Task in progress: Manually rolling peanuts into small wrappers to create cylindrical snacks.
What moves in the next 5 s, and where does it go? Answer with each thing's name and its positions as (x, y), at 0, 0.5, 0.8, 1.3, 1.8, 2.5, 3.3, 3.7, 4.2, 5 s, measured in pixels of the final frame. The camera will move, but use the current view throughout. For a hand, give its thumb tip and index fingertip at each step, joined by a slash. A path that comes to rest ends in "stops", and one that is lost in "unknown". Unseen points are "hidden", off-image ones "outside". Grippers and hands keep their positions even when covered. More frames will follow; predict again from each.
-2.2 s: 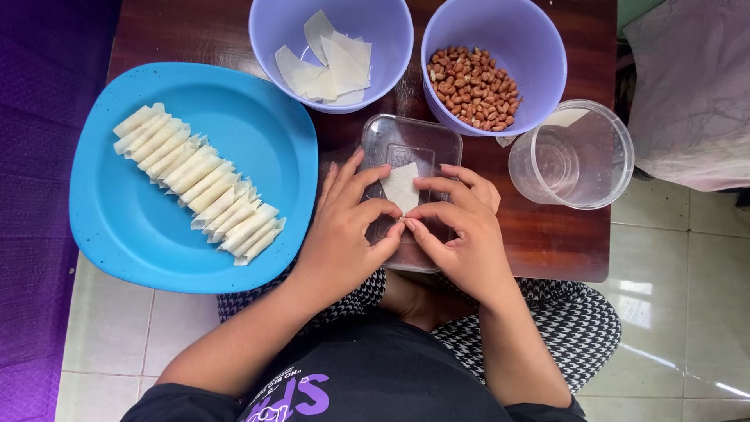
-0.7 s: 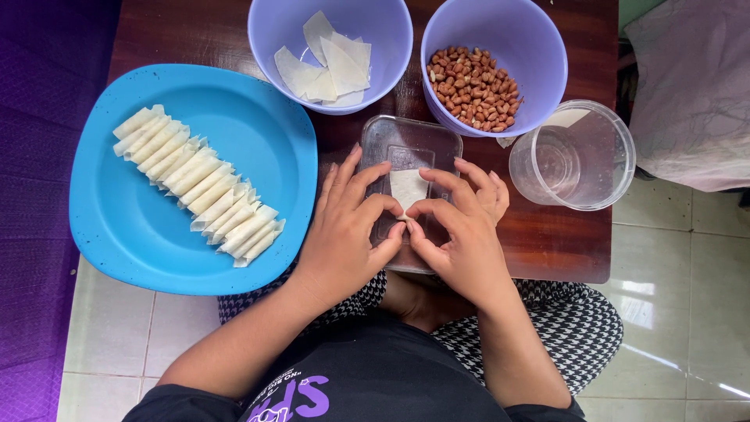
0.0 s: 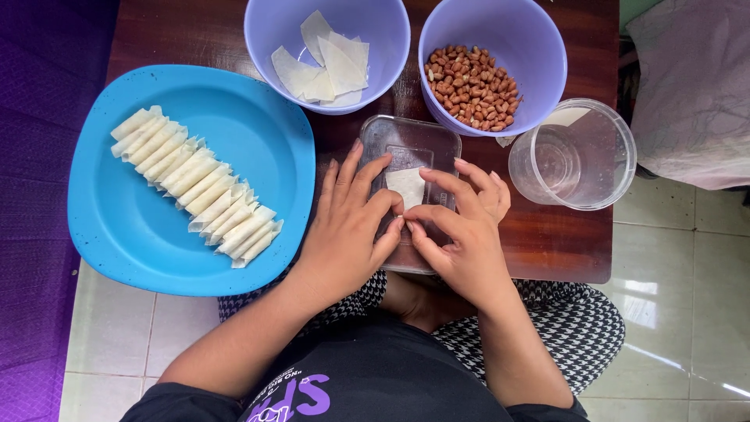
left hand: (399, 224)/(393, 217) (399, 224)/(392, 213) (396, 223)/(392, 210) (397, 224)/(392, 209) (396, 224)/(392, 210) (397, 220)/(393, 211) (398, 218)/(395, 207) (401, 218)/(395, 211) (398, 219)/(393, 205) (399, 220)/(398, 202)

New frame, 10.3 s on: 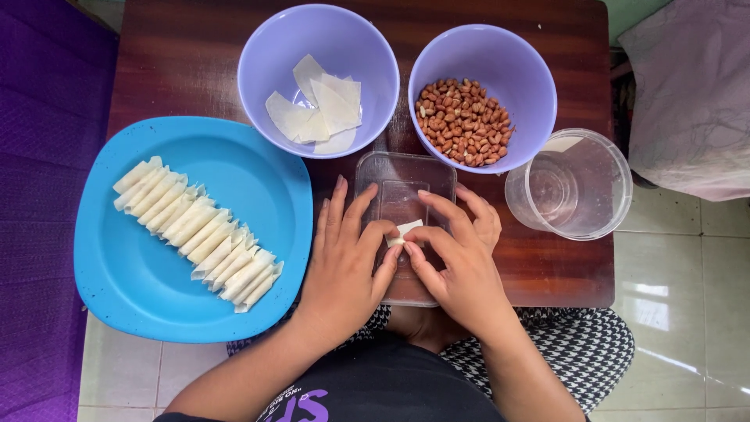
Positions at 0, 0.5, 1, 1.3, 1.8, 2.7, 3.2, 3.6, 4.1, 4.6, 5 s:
left hand: (398, 250)/(391, 237) (396, 251)/(390, 236) (397, 250)/(389, 235) (398, 254)/(390, 241) (398, 252)/(391, 237) (397, 258)/(405, 242) stops
right hand: (408, 243)/(408, 239) (408, 245)/(409, 240) (410, 243)/(410, 234) (408, 244)/(406, 238) (409, 245)/(408, 238) (590, 236)/(551, 205) (539, 205)/(546, 209) (435, 253)/(421, 231) (422, 256)/(412, 236) (410, 269)/(401, 234) (418, 259)/(418, 229)

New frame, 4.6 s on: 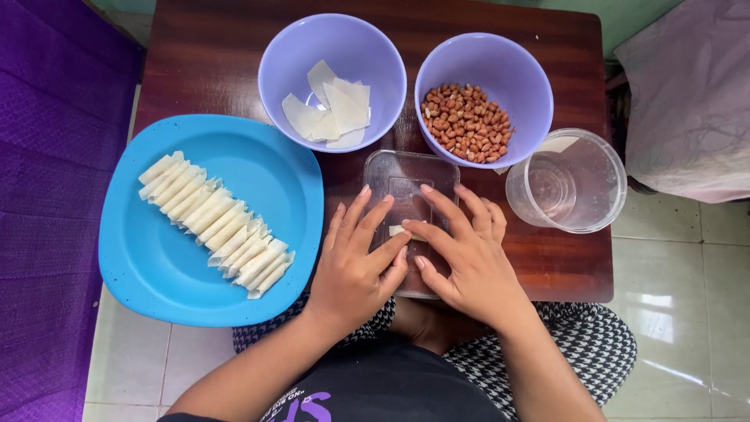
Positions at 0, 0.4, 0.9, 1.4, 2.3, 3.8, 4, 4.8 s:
white pastry wrapper: (401, 231) (407, 231) (402, 232) (407, 232) (403, 232) (412, 244) (411, 250) (372, 335)
left hand: (401, 246)/(407, 237) (401, 246)/(409, 236) (401, 247)/(409, 237) (403, 247)/(409, 237) (400, 241)/(399, 227) (410, 251)/(410, 238) (414, 254)/(414, 244) (387, 338)/(391, 329)
right hand: (415, 260)/(406, 228) (423, 251)/(422, 223) (414, 253)/(412, 228) (416, 249)/(421, 233) (412, 233)/(418, 229) (414, 245)/(411, 245) (417, 250)/(408, 249) (394, 352)/(386, 332)

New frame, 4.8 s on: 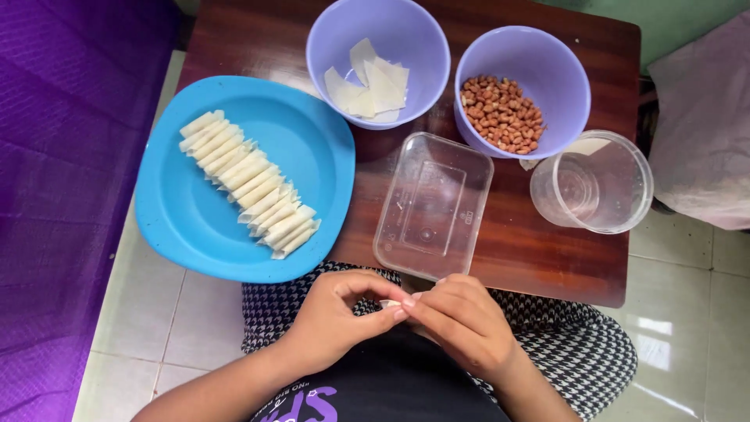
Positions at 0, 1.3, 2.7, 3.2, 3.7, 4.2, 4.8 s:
white pastry wrapper: (391, 305) (266, 256) (268, 233) (273, 230) (272, 228) hidden hidden
left hand: (405, 310)/(410, 302) (263, 268)/(266, 257) (271, 241)/(267, 228) (270, 247)/(264, 229) (257, 245)/(255, 233) (310, 239)/(314, 224) (357, 96)/(353, 89)
right hand: (412, 323)/(406, 302) (275, 259)/(271, 253) (273, 226)/(275, 222) (294, 221)/(285, 215) (299, 231)/(286, 220) (359, 215)/(342, 196) (406, 81)/(389, 77)

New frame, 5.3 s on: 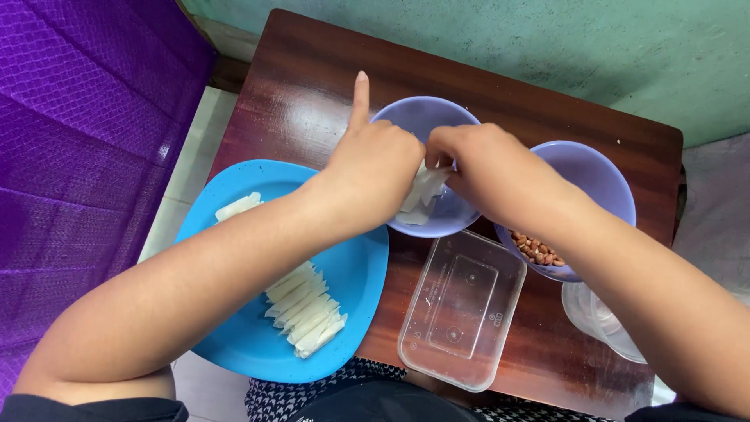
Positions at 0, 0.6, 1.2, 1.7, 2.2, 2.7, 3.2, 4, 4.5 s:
white pastry wrapper: (431, 183) (481, 251) (475, 345) (465, 317) (478, 332) (472, 325) stops
left hand: (387, 167)/(385, 192) (469, 270)/(483, 188) (458, 360)/(467, 313) (463, 346)/(463, 288) (489, 389)/(504, 334) (534, 228)/(518, 223) (515, 195)/(520, 213) (512, 202)/(508, 219) (523, 212)/(527, 228)
right hand: (461, 177)/(441, 172) (496, 262)/(464, 200) (496, 321)/(500, 282) (467, 337)/(471, 318) (516, 364)/(519, 339) (561, 260)/(558, 238) (570, 234)/(561, 214) (550, 250)/(539, 233) (558, 251)/(547, 242)

